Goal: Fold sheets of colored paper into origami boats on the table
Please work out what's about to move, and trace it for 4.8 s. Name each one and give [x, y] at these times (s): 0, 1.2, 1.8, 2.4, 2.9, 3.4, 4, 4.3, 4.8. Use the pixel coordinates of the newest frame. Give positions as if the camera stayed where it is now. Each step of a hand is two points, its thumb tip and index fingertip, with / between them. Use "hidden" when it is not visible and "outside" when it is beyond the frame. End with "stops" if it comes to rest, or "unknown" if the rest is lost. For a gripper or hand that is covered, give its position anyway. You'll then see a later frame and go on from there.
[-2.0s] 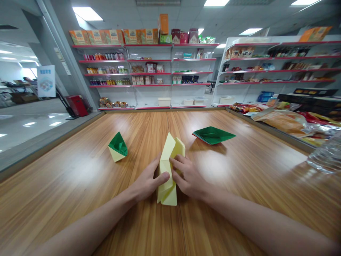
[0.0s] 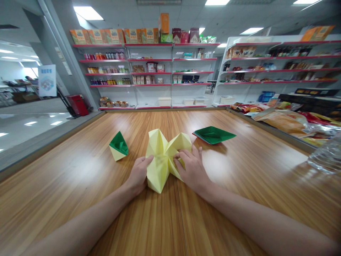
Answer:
yellow paper sheet: [166, 160] [170, 162] [168, 165] [164, 163] [162, 163] [164, 170] [165, 158] [169, 161] [173, 167]
green and yellow origami boat: [118, 146] [118, 146] [118, 146] [118, 146] [118, 146] [118, 146] [113, 141] stops
left hand: [156, 156]/[156, 161] [157, 158]/[161, 165] [155, 157]/[162, 160] [152, 155]/[159, 158] [145, 155]/[155, 155] [143, 158]/[155, 154] [139, 146]/[140, 147] [154, 156]/[158, 142] [166, 166]/[172, 162]

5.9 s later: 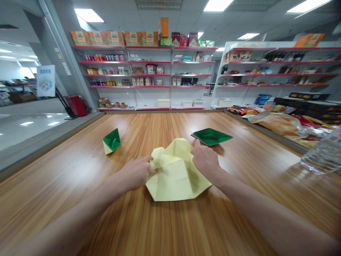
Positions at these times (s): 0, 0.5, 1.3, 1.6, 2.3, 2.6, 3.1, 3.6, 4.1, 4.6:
yellow paper sheet: [176, 172] [175, 172] [168, 169] [169, 175] [162, 161] [163, 168] [161, 173] [161, 173] [161, 172] [163, 168]
left hand: [155, 174]/[159, 175] [148, 178]/[161, 170] [150, 150]/[152, 151] [151, 153]/[157, 151] [135, 145]/[150, 149] [142, 152]/[143, 154] [139, 155]/[134, 147] [159, 167]/[159, 153] [144, 157]/[136, 150] [137, 163]/[132, 159]
right hand: [195, 150]/[196, 145] [189, 148]/[189, 149] [188, 146]/[188, 148] [181, 148]/[181, 151] [186, 147]/[184, 152] [194, 153]/[195, 152] [183, 176]/[161, 169] [165, 189]/[159, 166] unknown

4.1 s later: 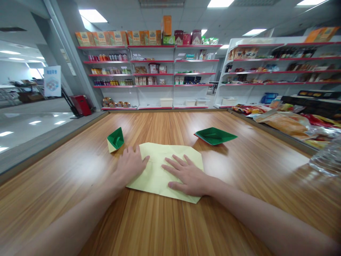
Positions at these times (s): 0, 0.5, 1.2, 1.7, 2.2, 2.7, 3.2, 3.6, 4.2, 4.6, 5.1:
yellow paper sheet: [164, 171] [166, 166] [167, 170] [164, 171] [164, 167] [161, 167] [167, 154] [167, 159] [168, 162] [167, 165] [168, 172]
left hand: [148, 155]/[139, 148] [141, 162]/[135, 158] [168, 174]/[166, 155] [155, 175]/[158, 152] [155, 169]/[156, 154] [148, 154]/[147, 154] [150, 155]/[151, 147] [153, 155]/[150, 145] [154, 170]/[162, 169] [158, 173]/[160, 174] [167, 177]/[169, 159]

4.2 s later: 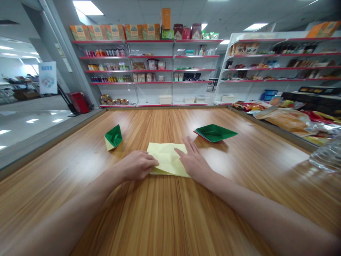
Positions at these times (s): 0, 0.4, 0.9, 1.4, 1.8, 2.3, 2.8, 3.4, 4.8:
yellow paper sheet: [167, 159] [166, 163] [167, 170] [170, 179] [170, 177] [170, 176] [167, 172] [165, 170] [165, 166]
left hand: [153, 168]/[161, 167] [157, 171]/[159, 172] [166, 175]/[168, 157] [172, 185]/[177, 161] [169, 179]/[169, 155] [164, 173]/[169, 167] [156, 162]/[164, 159] [166, 173]/[164, 153] [156, 158]/[155, 149]
right hand: [184, 158]/[175, 149] [170, 178]/[161, 163] [173, 165]/[175, 150] [165, 183]/[163, 157] [167, 183]/[167, 156] [167, 188]/[166, 157] [175, 164]/[177, 158] [170, 171]/[170, 155] [180, 159]/[176, 153]

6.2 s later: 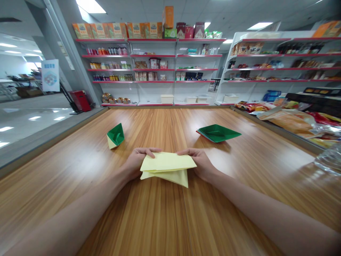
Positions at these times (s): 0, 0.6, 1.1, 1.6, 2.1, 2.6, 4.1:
yellow paper sheet: [167, 166] [164, 169] [169, 174] [170, 170] [187, 208] [168, 158] [170, 162]
left hand: [156, 159]/[153, 158] [155, 155]/[154, 153] [163, 156]/[163, 156] [162, 149]/[158, 156] [179, 168]/[171, 178] [155, 145]/[154, 152] [163, 152]/[167, 155]
right hand: [181, 158]/[179, 155] [181, 161]/[176, 160] [179, 169]/[175, 168] [179, 173]/[172, 168] [180, 183]/[172, 181] [182, 154]/[181, 143] [174, 171]/[168, 164]

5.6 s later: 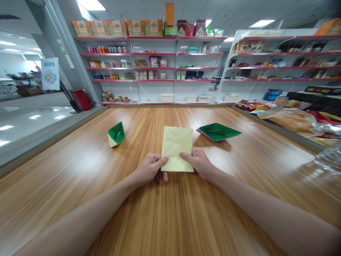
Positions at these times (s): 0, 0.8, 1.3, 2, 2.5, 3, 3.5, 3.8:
yellow paper sheet: [177, 149] [172, 164] [171, 164] [168, 167] [170, 170] [172, 162] [171, 170] [172, 164]
left hand: [171, 157]/[167, 171] [171, 158]/[174, 159] [162, 147]/[165, 154] [161, 148]/[167, 151] [158, 144]/[164, 155] [169, 157]/[170, 162] [157, 144]/[162, 152] [166, 152]/[169, 156]
right hand: [181, 154]/[175, 151] [179, 158]/[178, 140] [178, 159]/[173, 144] [172, 175]/[163, 162] [171, 173]/[163, 168] [174, 165]/[170, 165] [172, 173]/[168, 175] [174, 165]/[169, 165]

